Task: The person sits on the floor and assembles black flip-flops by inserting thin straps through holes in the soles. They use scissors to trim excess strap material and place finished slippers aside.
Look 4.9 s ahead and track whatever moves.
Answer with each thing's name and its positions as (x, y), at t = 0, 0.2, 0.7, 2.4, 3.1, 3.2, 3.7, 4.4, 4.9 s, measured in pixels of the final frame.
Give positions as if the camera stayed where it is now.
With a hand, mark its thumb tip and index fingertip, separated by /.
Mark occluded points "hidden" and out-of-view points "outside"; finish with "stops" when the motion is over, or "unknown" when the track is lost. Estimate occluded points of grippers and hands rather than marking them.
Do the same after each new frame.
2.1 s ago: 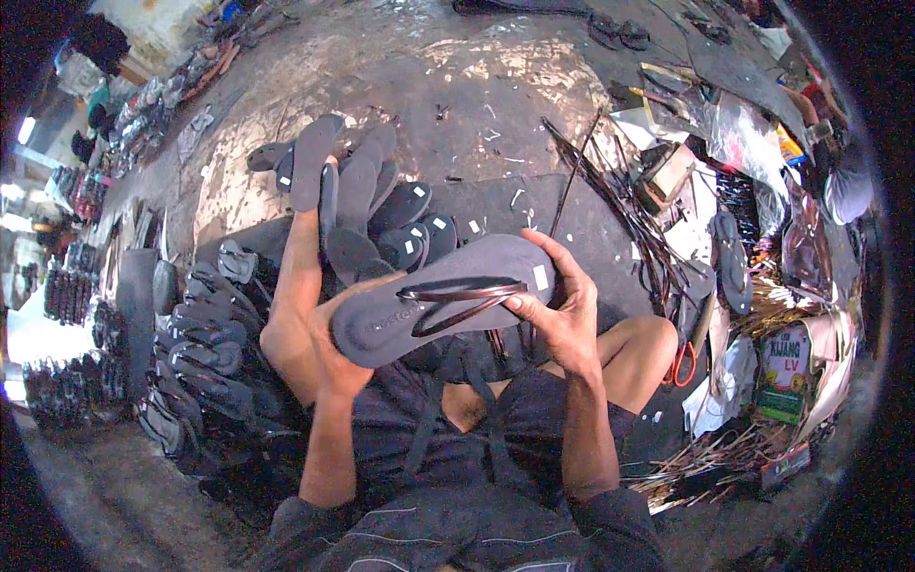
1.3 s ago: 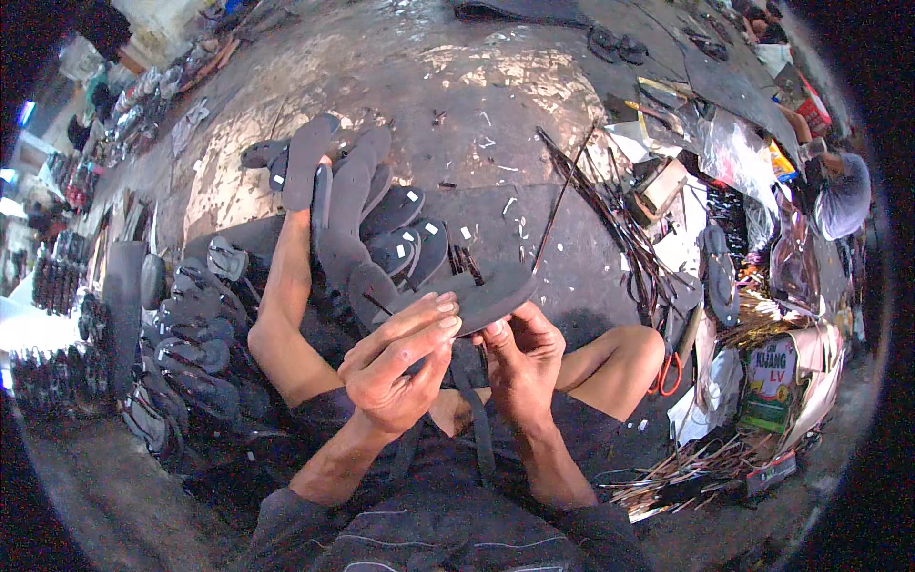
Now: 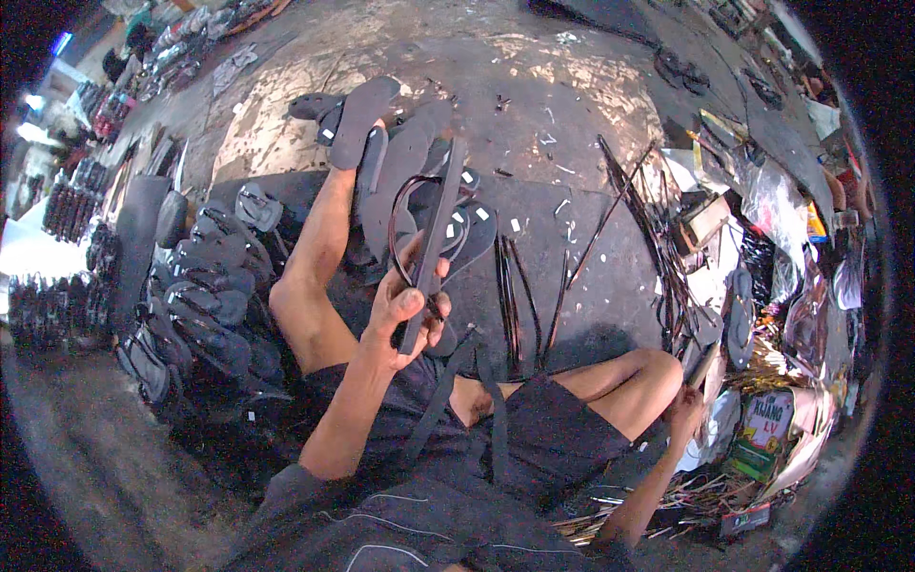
black flip-flop with glossy straps: (433, 240) (433, 241) (380, 231) hidden hidden hidden hidden hidden hidden
glossy V-shaped flip-flop strap: (552, 326) (552, 326) (552, 326) hidden (542, 319) (544, 322) (586, 330) (547, 306) (539, 281)
left hand: (412, 292)/(430, 238) (428, 287)/(407, 234) (350, 275)/(403, 228) (185, 463)/(183, 473) (493, 225)/(473, 204) (493, 224)/(474, 206) (509, 200)/(504, 199) (512, 292)/(513, 268) (435, 268)/(419, 250)
right hand: (680, 385)/(687, 387) (664, 386)/(670, 386) (665, 400)/(664, 402) (674, 375)/(683, 377) (544, 266)/(554, 266) (545, 269)/(554, 266) (614, 274)/(613, 268) (541, 300)/(539, 285) (506, 288)/(520, 276)

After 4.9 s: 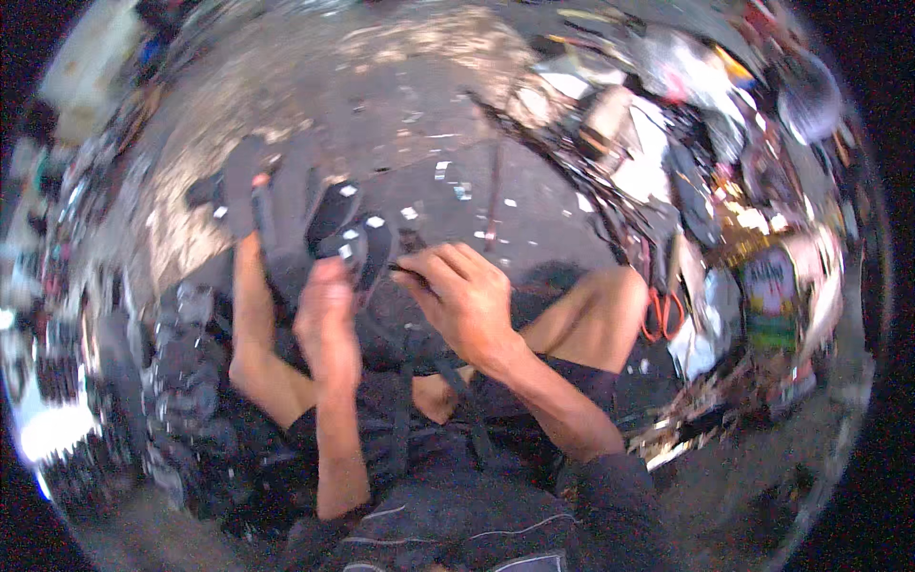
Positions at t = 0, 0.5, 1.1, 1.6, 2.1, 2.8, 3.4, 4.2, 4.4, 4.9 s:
black flip-flop sole with white sticker: hidden hidden hidden (331, 269) (342, 272) (375, 251) (381, 277) (376, 282) (385, 288) (386, 285)
black flip-flop sole with white sticker: (343, 316) (360, 312) (306, 283) (267, 290) (266, 309) stops
black flip-flop sole with white sticker: hidden hidden hidden hidden (369, 287) (382, 359) stops
glossy V-shaped flip-flop strap: (407, 272) (533, 269) (506, 212) (521, 196) (566, 275) (440, 237) (422, 280) (399, 279) (407, 289) (408, 288)
left hand: (345, 290)/(328, 279) (350, 292)/(323, 264) (294, 249)/(258, 225) (291, 241)/(269, 208) (387, 311)/(372, 245) (356, 248)/(350, 229) (377, 299)/(364, 258) (381, 303)/(365, 265) (385, 311)/(369, 272) (385, 300)/(373, 267)
right hand: (403, 285)/(408, 268) (414, 259)/(422, 244) (498, 209)/(501, 211) (512, 191)/(513, 190) (606, 190)/(598, 188) (434, 240)/(439, 234) (396, 270)/(404, 254) (408, 290)/(395, 270) (413, 297)/(402, 282) (408, 289)/(405, 277)

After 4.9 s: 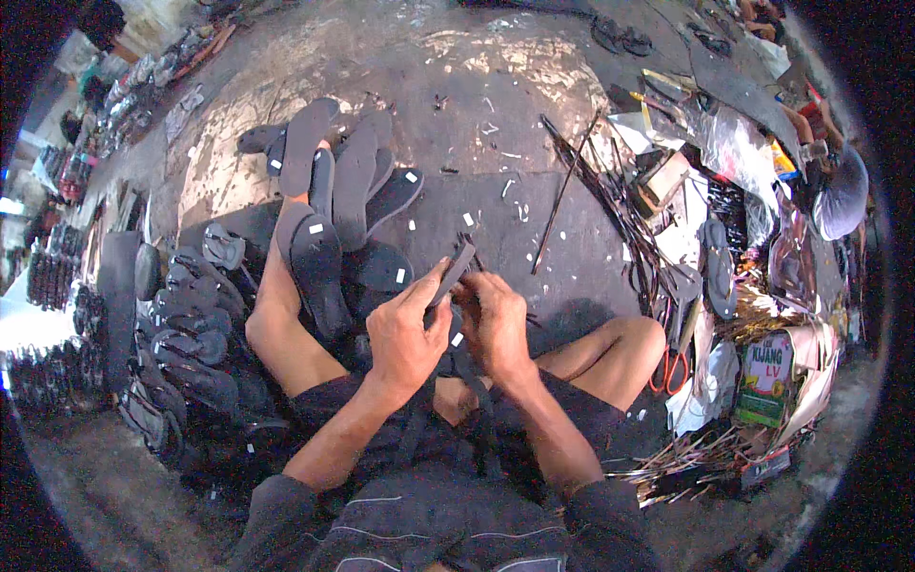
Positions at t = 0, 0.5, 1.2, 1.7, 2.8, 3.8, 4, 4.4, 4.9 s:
black flip-flop sole with white sticker: (449, 280) (457, 275) (417, 305) (408, 219) (420, 212) (449, 208) (458, 237) (473, 255) (430, 237)
glossy V-shaped flip-flop strap: (465, 289) (483, 290) (493, 302) (471, 193) (485, 183) (504, 184) (463, 227) (495, 265) (469, 256)
left hand: (444, 294)/(442, 259) (451, 306)/(451, 245) (385, 340)/(400, 295) (424, 269)/(424, 236) (446, 260)/(431, 227) (459, 256)/(453, 229) (444, 262)/(459, 237) (460, 305)/(461, 262) (434, 251)/(422, 230)
right hand: (464, 290)/(464, 278) (475, 293)/(472, 281) (531, 287)/(525, 279) (470, 264)/(476, 253) (461, 249)/(483, 249) (487, 252)/(492, 250) (518, 260)/(499, 251) (512, 293)/(528, 273) (492, 256)/(499, 241)

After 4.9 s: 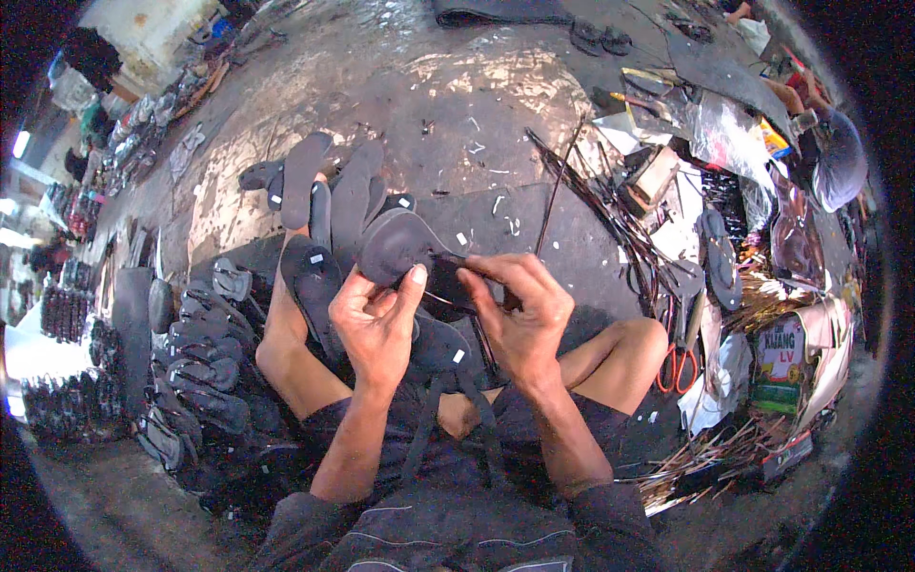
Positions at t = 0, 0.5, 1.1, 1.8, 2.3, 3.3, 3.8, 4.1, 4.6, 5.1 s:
orange-handled scissors: (678, 353) (678, 353) (678, 353) (678, 353) (678, 353) (498, 361) (531, 328) (501, 330) (608, 230) (619, 267)
black flip-flop sole with white sticker: (412, 257) (416, 276) (506, 311) (469, 291) (499, 270) (424, 208) (424, 211) (453, 230) hidden hidden
glossy V-shaped flip-flop strap: (450, 272) (448, 264) (520, 296) (463, 278) (478, 269) (386, 214) (384, 214) (412, 217) hidden hidden
left hand: (417, 270)/(405, 252) (435, 294)/(417, 271) (444, 339)/(462, 328) (471, 319)/(450, 287) (508, 321)/(472, 271) (444, 280)/(434, 228) (448, 288)/(439, 240) (472, 308)/(454, 237) (203, 439)/(186, 446) (318, 354)/(303, 321)
right hand: (473, 271)/(478, 255) (463, 277)/(458, 253) (534, 243)/(529, 229) (515, 288)/(532, 244) (523, 325)/(520, 313) (480, 377)/(490, 352) (501, 335)/(505, 348) (483, 341)/(497, 336) (618, 252)/(615, 250) (601, 278)/(609, 269)

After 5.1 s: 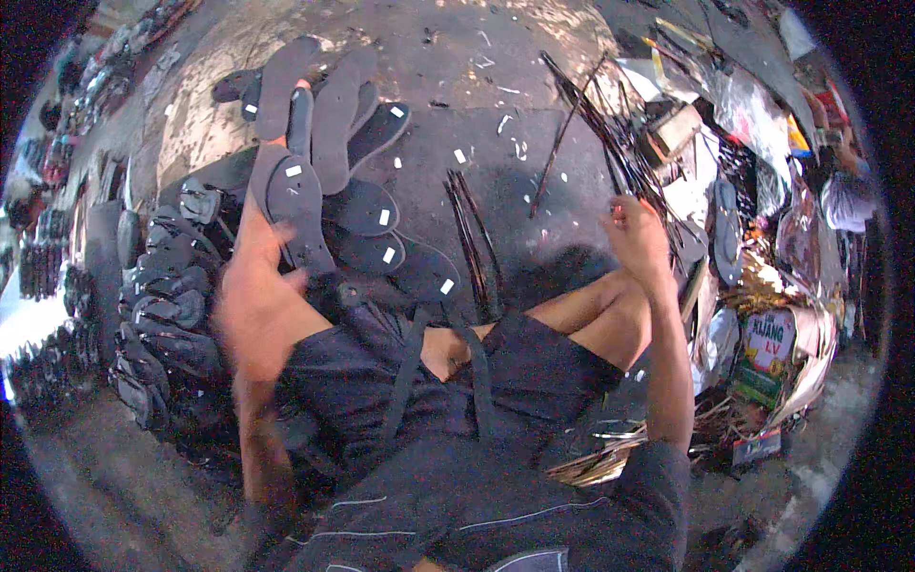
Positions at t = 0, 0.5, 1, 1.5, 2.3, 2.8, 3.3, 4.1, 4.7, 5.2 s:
bunch of thin glossy straps: (472, 240) (472, 231) (356, 205) (430, 182) (437, 176) (370, 145) (458, 203) (438, 180) (435, 148) (433, 178)
long thin dark strap: (560, 137) (560, 137) (560, 137) (560, 137) (560, 137) (560, 137) (552, 146) (466, 218) (531, 115) (525, 37)
left hand: (291, 283)/(274, 246) (458, 215)/(455, 207) (389, 167)/(388, 165) (442, 165)/(470, 152) (461, 156)/(455, 152) (391, 131)/(403, 148) (490, 186)/(496, 194) (477, 173)/(477, 179) (439, 113)/(463, 128) (436, 128)/(462, 140)
right hand: (609, 222)/(618, 214) (551, 301)/(542, 285) (544, 270)/(543, 255) (507, 235)/(504, 225) (438, 204)/(442, 181) (440, 218)/(448, 181) (519, 229)/(514, 224) (480, 267)/(474, 243) (544, 138)/(513, 139) (550, 70)/(529, 47)

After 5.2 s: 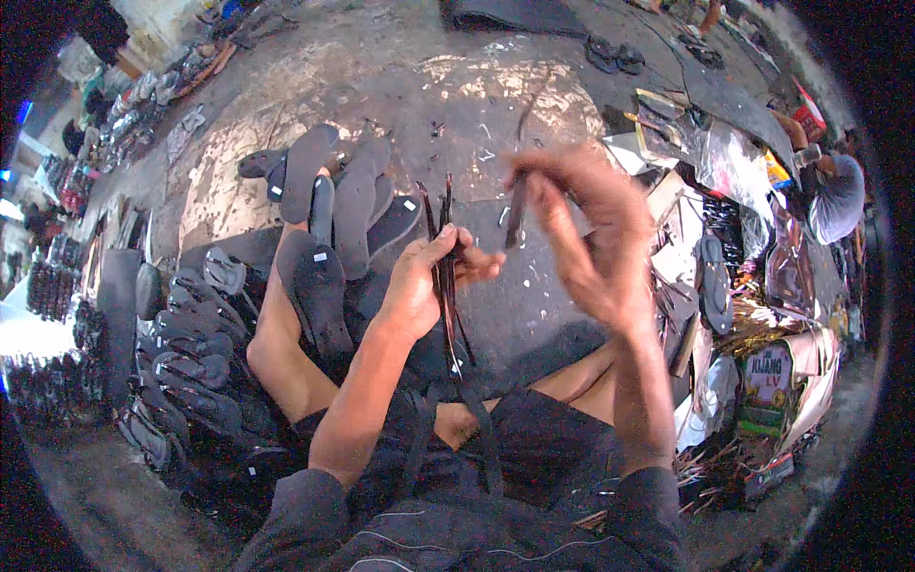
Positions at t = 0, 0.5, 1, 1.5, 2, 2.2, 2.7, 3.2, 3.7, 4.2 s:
orange-handled scissors: (620, 278) (620, 278) (620, 278) (620, 278) (620, 278) (620, 278) (620, 278) (581, 311) (474, 319) (495, 320)
bunch of thin glossy straps: (446, 272) (466, 300) (462, 257) (441, 215) (461, 314) (417, 333) (405, 340) (407, 317) (414, 316) (418, 323)
long thin dark strap: (522, 157) (469, 256) (463, 237) (387, 162) (480, 237) (468, 253) (468, 249) (458, 263) (470, 263) (487, 232)
left hand: (447, 226)/(469, 236) (463, 246)/(485, 244) (479, 222)/(481, 232) (467, 195)/(460, 203) (473, 277)/(479, 294) (448, 306)/(443, 320) (434, 315)/(440, 321) (434, 296)/(440, 312) (448, 302)/(454, 321) (461, 299)/(467, 319)
right hand: (541, 185)/(525, 165) (484, 313)/(498, 299) (468, 320)/(468, 314) (448, 243)/(449, 241) (439, 366)/(443, 373) (631, 282)/(640, 273) (625, 300)/(642, 286) (557, 332)/(558, 331) (460, 336)/(486, 340) (481, 334)/(503, 345)

